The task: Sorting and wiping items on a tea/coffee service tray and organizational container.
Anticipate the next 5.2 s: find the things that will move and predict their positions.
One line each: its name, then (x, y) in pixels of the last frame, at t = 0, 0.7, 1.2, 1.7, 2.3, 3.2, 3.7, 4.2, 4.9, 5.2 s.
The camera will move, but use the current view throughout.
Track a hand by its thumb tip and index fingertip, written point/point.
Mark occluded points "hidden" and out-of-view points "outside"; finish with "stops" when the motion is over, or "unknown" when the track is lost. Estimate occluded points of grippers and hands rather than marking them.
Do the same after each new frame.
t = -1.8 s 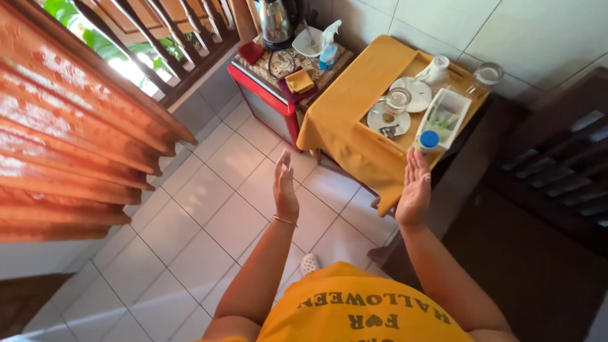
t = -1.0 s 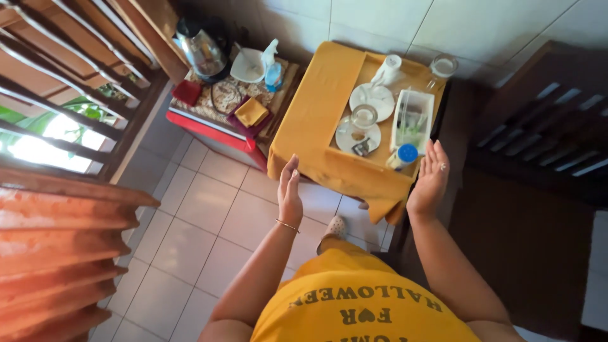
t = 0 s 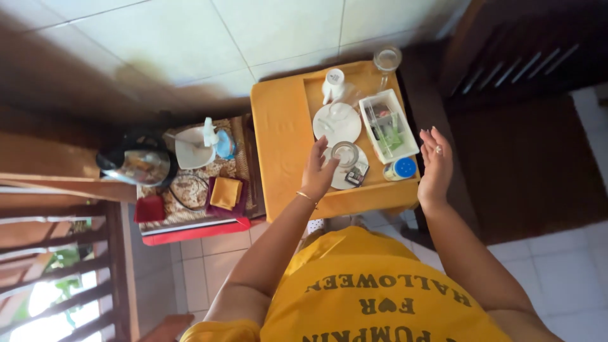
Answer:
shaker with blue lid: (400, 169) (400, 169) (400, 169) (393, 171) (392, 147) (332, 111) (283, 109) (261, 104) stops
left hand: (338, 158)/(324, 138) (351, 161)/(348, 129) (354, 172)/(359, 138) (369, 169)/(375, 149) (399, 168)/(391, 139) (352, 111)/(330, 104) (299, 109)/(278, 102) (272, 106)/(255, 96) (271, 105)/(256, 92) (272, 107)/(252, 90)
right hand: (441, 148)/(434, 130) (421, 153)/(429, 144) (392, 157)/(401, 137) (393, 178)/(398, 159) (398, 155)/(394, 137) (374, 114)/(373, 110) (319, 107)/(315, 95) (279, 109)/(279, 101) (275, 99)/(272, 99) (281, 100)/(278, 102)

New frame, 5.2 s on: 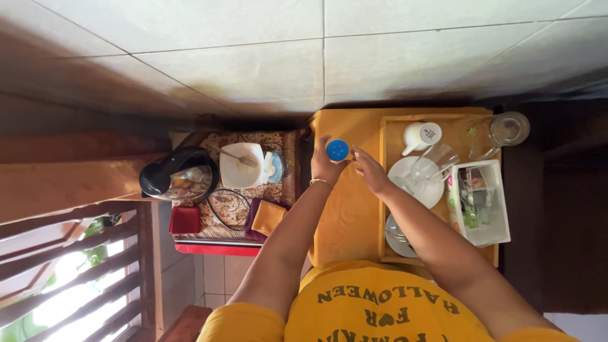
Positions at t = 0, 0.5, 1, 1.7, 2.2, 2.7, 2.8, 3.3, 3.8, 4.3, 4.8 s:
clear glass mug: (397, 229) (397, 229) (397, 229) (424, 230) (429, 235) (435, 216) (434, 212) (415, 184) (390, 162) (376, 154) (369, 150)
left hand: (349, 162)/(329, 137) (403, 193)/(385, 176) (462, 217)/(454, 201) (437, 259)/(441, 227) (445, 269)/(444, 233) (457, 252)/(450, 221) (457, 253)/(453, 220) (417, 221)/(393, 207) (386, 176)/(370, 191) (378, 169)/(366, 178) (370, 169)/(374, 159)
right hand: (360, 154)/(353, 147) (431, 172)/(436, 155) (495, 206)/(512, 189) (441, 257)/(438, 218) (438, 266)/(437, 222) (427, 251)/(442, 209) (419, 244)/(439, 204) (410, 214)/(425, 174) (388, 188)/(404, 152) (384, 154)/(383, 142) (376, 150)/(374, 134)

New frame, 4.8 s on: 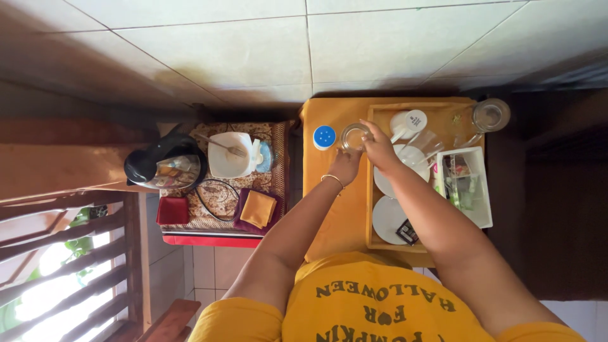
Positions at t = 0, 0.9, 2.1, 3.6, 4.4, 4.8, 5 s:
clear glass mug: (488, 116) (488, 116) (488, 116) (488, 118) (431, 156) (348, 187) (325, 184)
left hand: (357, 157)/(361, 147) (354, 160)/(358, 148) (457, 173)/(452, 139) (496, 132)/(482, 99) (453, 169)/(419, 138) (364, 203)/(336, 172) (340, 198)/(313, 172)
right hand: (362, 136)/(360, 121) (361, 134)/(364, 116) (489, 154)/(495, 146) (508, 119)/(496, 110) (446, 143)/(433, 134) (381, 164)/(378, 154) (368, 167)/(376, 148)

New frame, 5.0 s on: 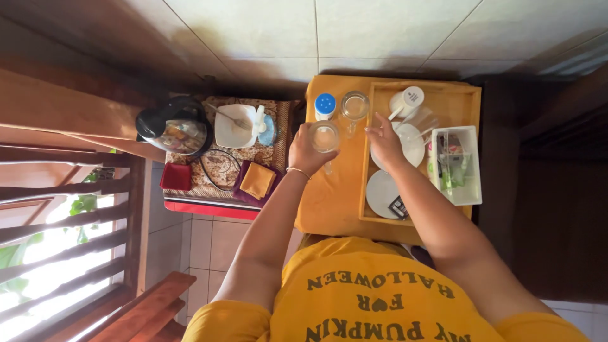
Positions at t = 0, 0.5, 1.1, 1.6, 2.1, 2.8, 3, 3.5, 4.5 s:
small clear glass cup: (419, 125) (419, 125) (419, 125) (419, 125) (419, 125) (415, 126) (415, 128) (410, 134) (374, 145)
left hand: (337, 152)/(313, 126) (331, 149)/(313, 122) (337, 148)/(315, 119) (367, 155)/(365, 123) (401, 154)/(396, 125) (407, 149)/(401, 116) (405, 151)/(400, 119) (408, 157)/(397, 131) (381, 178)/(351, 153)
right hand: (367, 130)/(376, 115) (347, 137)/(353, 112) (347, 143)/(350, 118) (377, 151)/(377, 135) (430, 143)/(430, 132) (448, 130)/(439, 115) (445, 132)/(439, 115) (438, 133)/(446, 115) (373, 176)/(361, 153)

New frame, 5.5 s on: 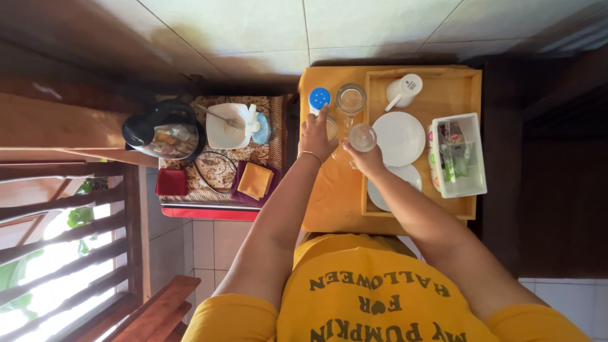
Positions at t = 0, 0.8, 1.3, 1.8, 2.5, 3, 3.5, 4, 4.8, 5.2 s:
white ceramic cup: (405, 90) (405, 90) (405, 90) (405, 90) (405, 90) (408, 87) (421, 78) (407, 108) (322, 181) (343, 177)
left hand: (336, 144)/(325, 104) (333, 148)/(315, 98) (333, 149)/(316, 102) (335, 147)/(318, 103) (406, 111)/(395, 78) (417, 99)/(403, 73) (430, 89)/(414, 65) (420, 120)/(402, 96) (331, 191)/(319, 172) (351, 188)/(338, 164)
right hand: (343, 143)/(350, 138) (339, 136)/(353, 126) (337, 144)/(352, 130) (345, 148)/(360, 121) (436, 100)/(442, 87) (430, 93)/(445, 74) (428, 102)/(450, 69) (398, 137)/(414, 98) (356, 174)/(360, 155) (359, 187)/(362, 165)

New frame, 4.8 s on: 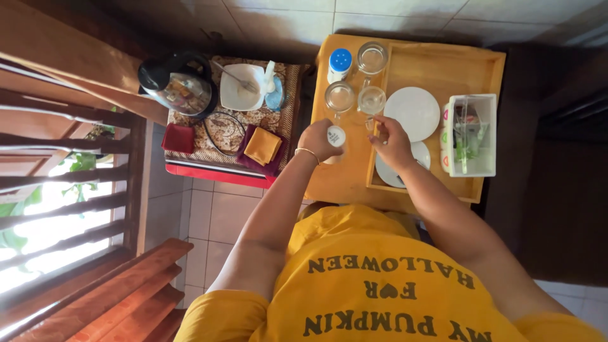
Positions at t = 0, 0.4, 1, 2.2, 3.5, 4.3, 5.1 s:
white ceramic cup: (333, 140) (355, 141) stops
left hand: (341, 150)/(332, 131) (361, 153)/(351, 128) (364, 146)/(357, 123) (389, 165)/(390, 150) (450, 140)/(462, 132) (458, 137)/(461, 138) (413, 141)/(420, 139)
right hand: (369, 138)/(375, 118) (370, 151)/(375, 130) (391, 151)/(395, 131) (471, 148)/(479, 135) (504, 153)/(509, 131) (469, 147)/(475, 131) (437, 137)/(432, 135)

